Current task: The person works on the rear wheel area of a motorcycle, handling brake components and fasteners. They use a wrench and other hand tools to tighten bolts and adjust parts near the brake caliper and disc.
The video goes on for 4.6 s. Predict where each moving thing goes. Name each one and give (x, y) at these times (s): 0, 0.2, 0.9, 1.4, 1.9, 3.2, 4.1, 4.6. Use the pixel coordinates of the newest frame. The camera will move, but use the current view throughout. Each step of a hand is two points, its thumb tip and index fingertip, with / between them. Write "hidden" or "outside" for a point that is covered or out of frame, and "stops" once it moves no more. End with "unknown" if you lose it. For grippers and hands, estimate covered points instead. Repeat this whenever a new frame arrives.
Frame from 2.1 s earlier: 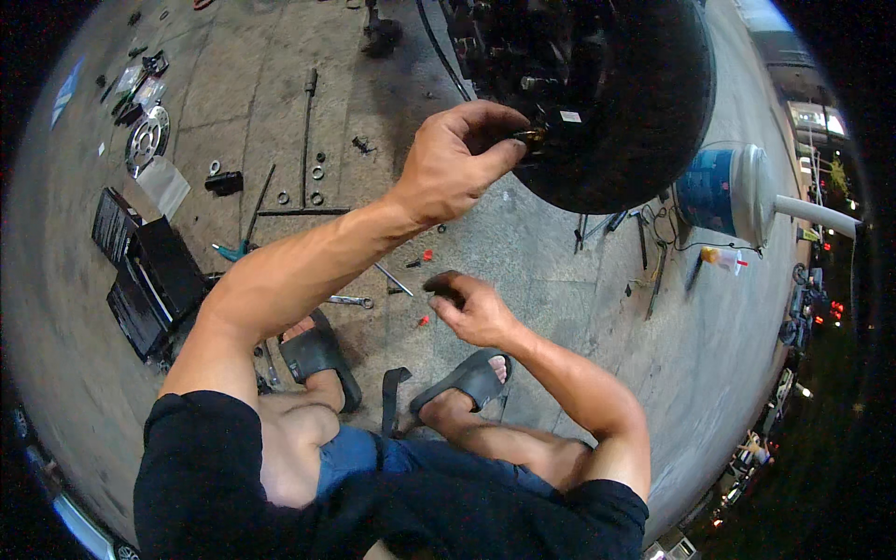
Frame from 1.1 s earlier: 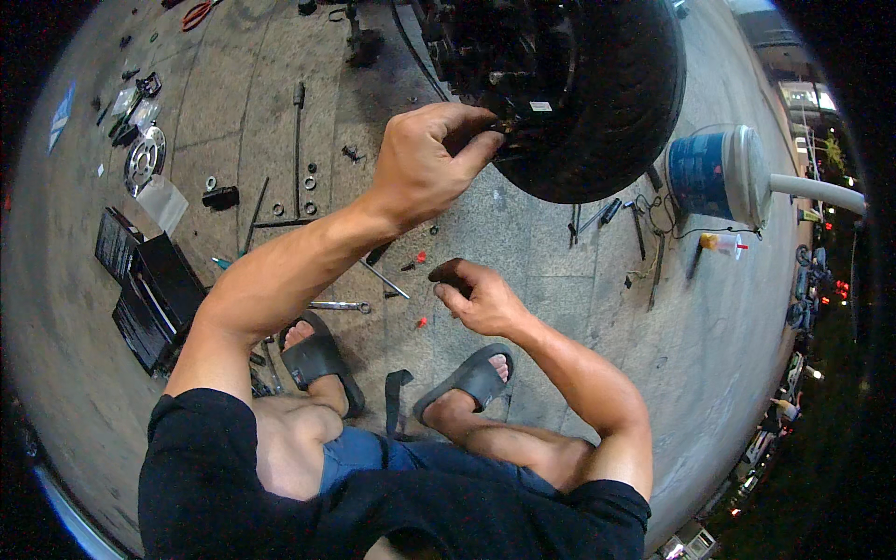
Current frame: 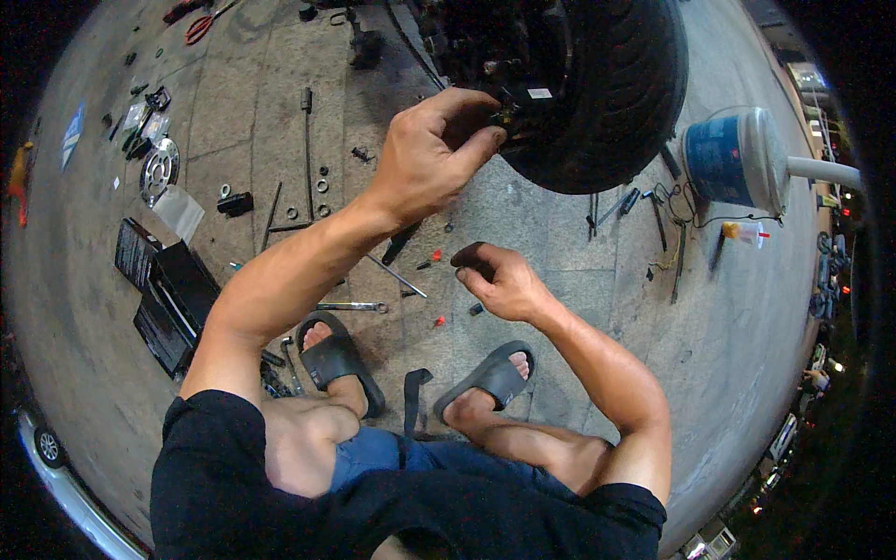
black brake caliper with hose: (365, 49) (365, 49) (365, 49) (365, 49) (365, 49) (365, 49) (374, 82) (400, 87)
gold brake hose bolt: (504, 116) (502, 116) (505, 113) hidden hidden (482, 149) stops
left hand: (494, 136)/(489, 106) (492, 130)/(484, 111) (504, 125)/(495, 97) (525, 135)/(515, 118) (531, 133)/(518, 120) (439, 88)/(440, 93) (365, 30)/(365, 31) (348, 42)/(363, 44)
right hand: (462, 274)/(462, 262) (463, 275)/(462, 263) (464, 276)/(461, 264) (489, 267)/(483, 261) (490, 263)/(487, 253) (416, 269)/(419, 252) (448, 233)/(464, 202) (422, 82)/(424, 83)

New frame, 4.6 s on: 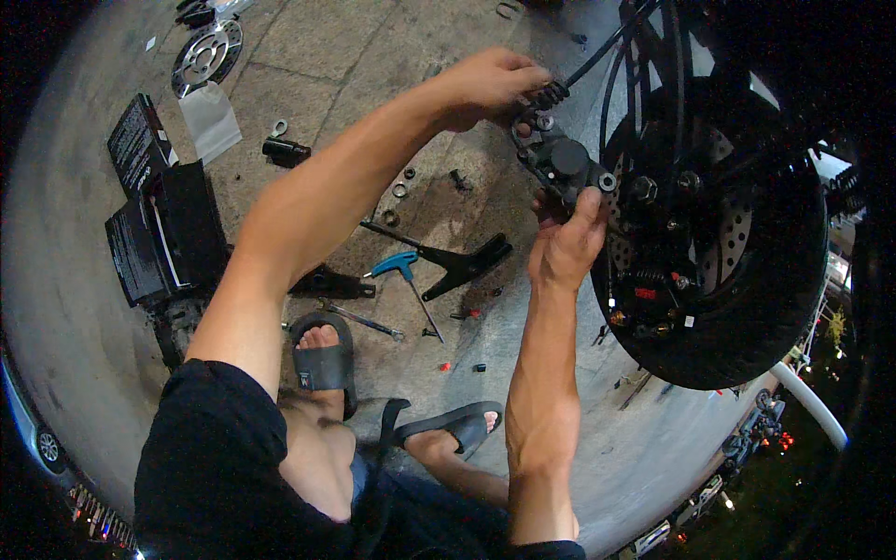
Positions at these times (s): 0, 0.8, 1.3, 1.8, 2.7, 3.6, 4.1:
black brake caliper with hose: (560, 165) (553, 126) (574, 120) (588, 122) (593, 127) (605, 129) (604, 135)
left hand: (550, 82)/(552, 89) (496, 66)/(521, 62) (505, 55)/(545, 65) (513, 64)/(548, 69) (512, 64)/(547, 65) (535, 66)/(541, 67) (536, 74)/(542, 66)
right hand: (592, 189)/(581, 174) (603, 124)/(580, 133) (629, 148)/(606, 138) (656, 162)/(602, 154) (657, 174)/(604, 154) (684, 178)/(614, 146) (672, 176)/(607, 145)

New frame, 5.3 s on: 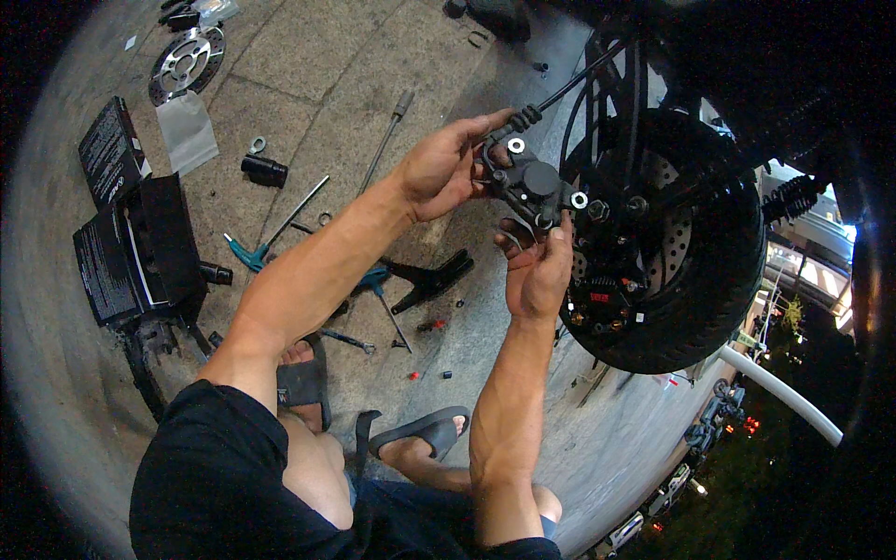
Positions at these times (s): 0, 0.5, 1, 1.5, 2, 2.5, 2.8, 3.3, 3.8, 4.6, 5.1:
black brake caliper with hose: (533, 186) (520, 178) (524, 178) (515, 178) (490, 149) (466, 112) hidden hidden hidden hidden (474, 115)
left hand: (481, 121)/(515, 116) (482, 122)/(508, 118) (492, 142)/(509, 123) (491, 143)/(500, 128) (472, 111)/(477, 104) (450, 74)/(456, 80) (473, 133)/(464, 114) (379, 318)/(382, 305) (333, 337)/(336, 329) (357, 346)/(369, 333) (360, 325)/(368, 314)
right hand: (559, 227)/(553, 195) (533, 225)/(550, 197) (525, 222)/(560, 192) (533, 224)/(542, 200) (469, 275)/(481, 259) (460, 352)/(467, 326) (476, 347)/(482, 330) (436, 357)/(434, 343) (414, 360)/(414, 345) (445, 346)/(444, 335) (537, 332)/(539, 329)

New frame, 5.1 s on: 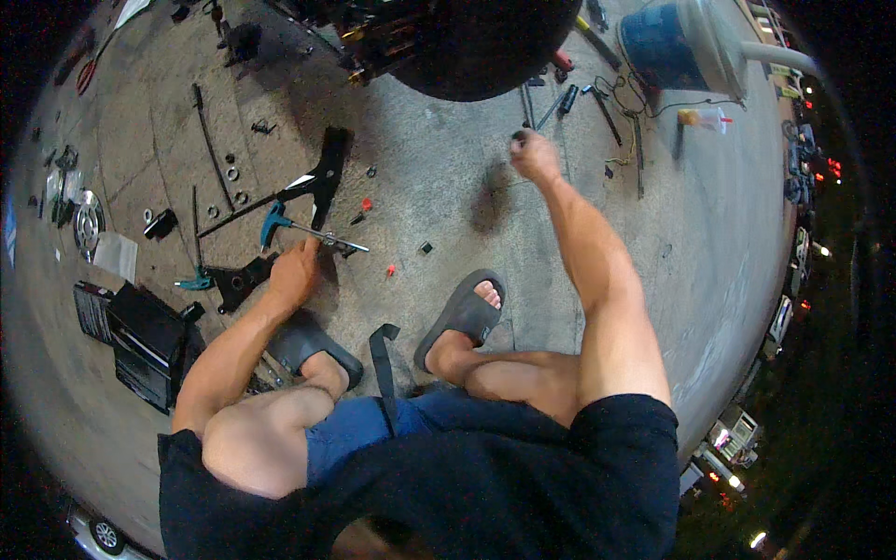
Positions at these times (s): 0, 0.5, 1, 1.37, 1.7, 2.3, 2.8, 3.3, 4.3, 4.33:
L-shaped silver socket wrench: (266, 368) (266, 368) (266, 368) (266, 368) (266, 368) (266, 368) (241, 340) (336, 159) (351, 139) (351, 140)
left hand: (314, 264)/(314, 249) (315, 282)/(318, 263) (303, 273)/(302, 255) (315, 274)/(314, 259) (244, 270)/(233, 259) (221, 349)/(213, 343) (248, 342)/(240, 331) (327, 133)/(320, 113) (351, 96)/(356, 89) (352, 97)/(358, 93)
right hand: (509, 143)/(513, 140) (539, 144)/(545, 139) (502, 162)/(502, 153) (370, 245)/(365, 232) (365, 243)/(362, 231) (385, 264)/(377, 253) (377, 258)/(369, 241) (362, 212)/(362, 189) (371, 175)/(369, 167) (372, 181)/(370, 170)

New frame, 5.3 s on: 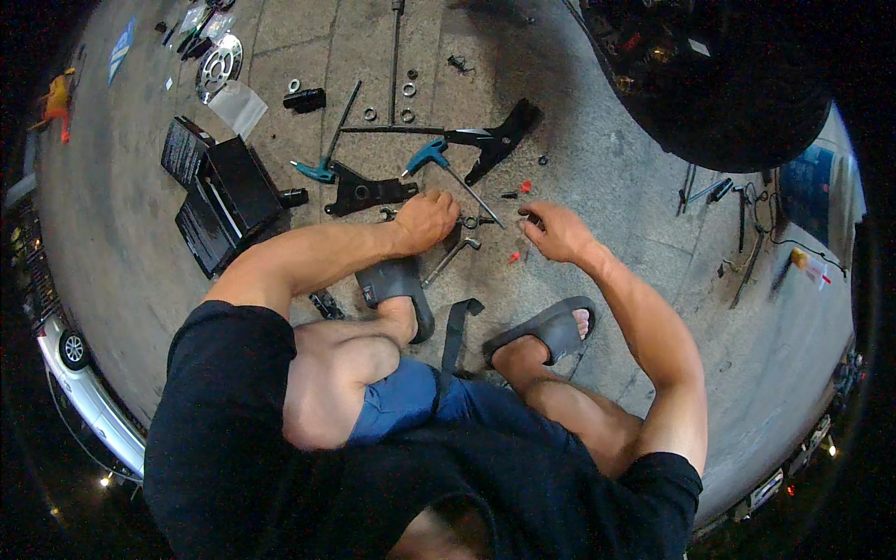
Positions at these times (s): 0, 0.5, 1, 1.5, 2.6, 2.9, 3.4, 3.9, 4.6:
silver combination wrench: (459, 220) (501, 160) (599, 126) (598, 116) (581, 152) (500, 165) (473, 187) (448, 210) (448, 210)
left hand: (442, 222)/(446, 209) (506, 163)/(506, 167) (609, 105)/(605, 114) (613, 102)/(591, 102) (585, 116)/(580, 129) (510, 173)/(500, 167) (472, 202)/(472, 188) (613, 108)/(600, 90) (583, 214)/(578, 198)
right hand: (526, 228)/(526, 215) (547, 227)/(548, 214) (575, 186)/(563, 188) (553, 175)/(543, 160) (584, 219)/(581, 202) (584, 192)/(577, 173) (602, 141)/(585, 125) (618, 160)/(606, 151) (651, 184)/(645, 170)

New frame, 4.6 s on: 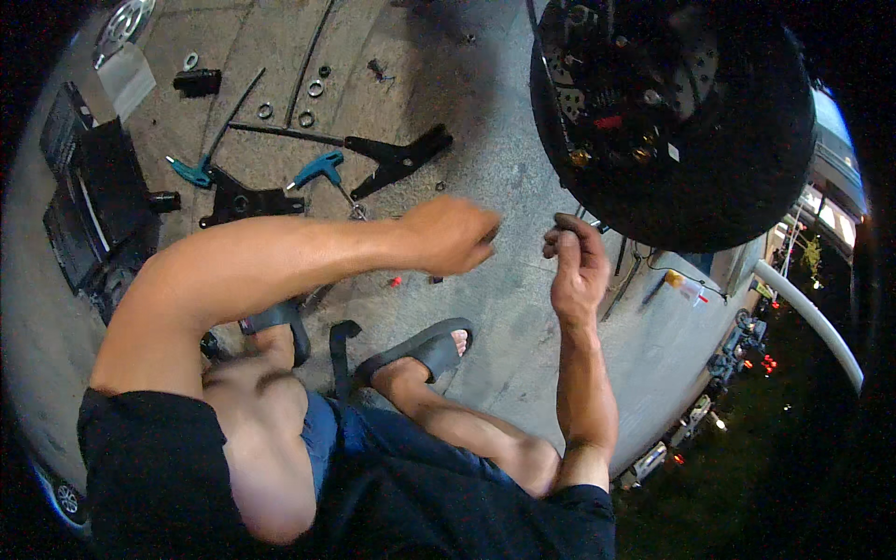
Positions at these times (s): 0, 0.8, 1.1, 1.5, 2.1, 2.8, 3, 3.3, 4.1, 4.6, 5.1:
long T-handle socket wrench: (308, 59) (308, 59) (308, 59) (308, 59) (316, 42) (279, 12) (328, 66) (367, 97) (449, 141) (455, 152) (411, 171)
left hand: (484, 254)/(479, 236) (432, 318)/(429, 305) (417, 311)/(412, 304) (342, 230)/(343, 215) (283, 130)/(291, 115) (132, 82)/(142, 74) (103, 132)/(128, 124) (130, 131)/(157, 134) (191, 142)/(214, 137) (237, 170)/(243, 149) (228, 164)/(244, 168)
right hand: (561, 235)/(556, 219) (593, 193)/(571, 184) (602, 191)/(584, 185) (484, 242)/(481, 232) (483, 303)/(482, 285) (454, 268)/(447, 249) (465, 211)/(449, 176) (520, 156)/(485, 127) (547, 158)/(521, 141) (546, 155)/(516, 135) (518, 178)/(491, 166)

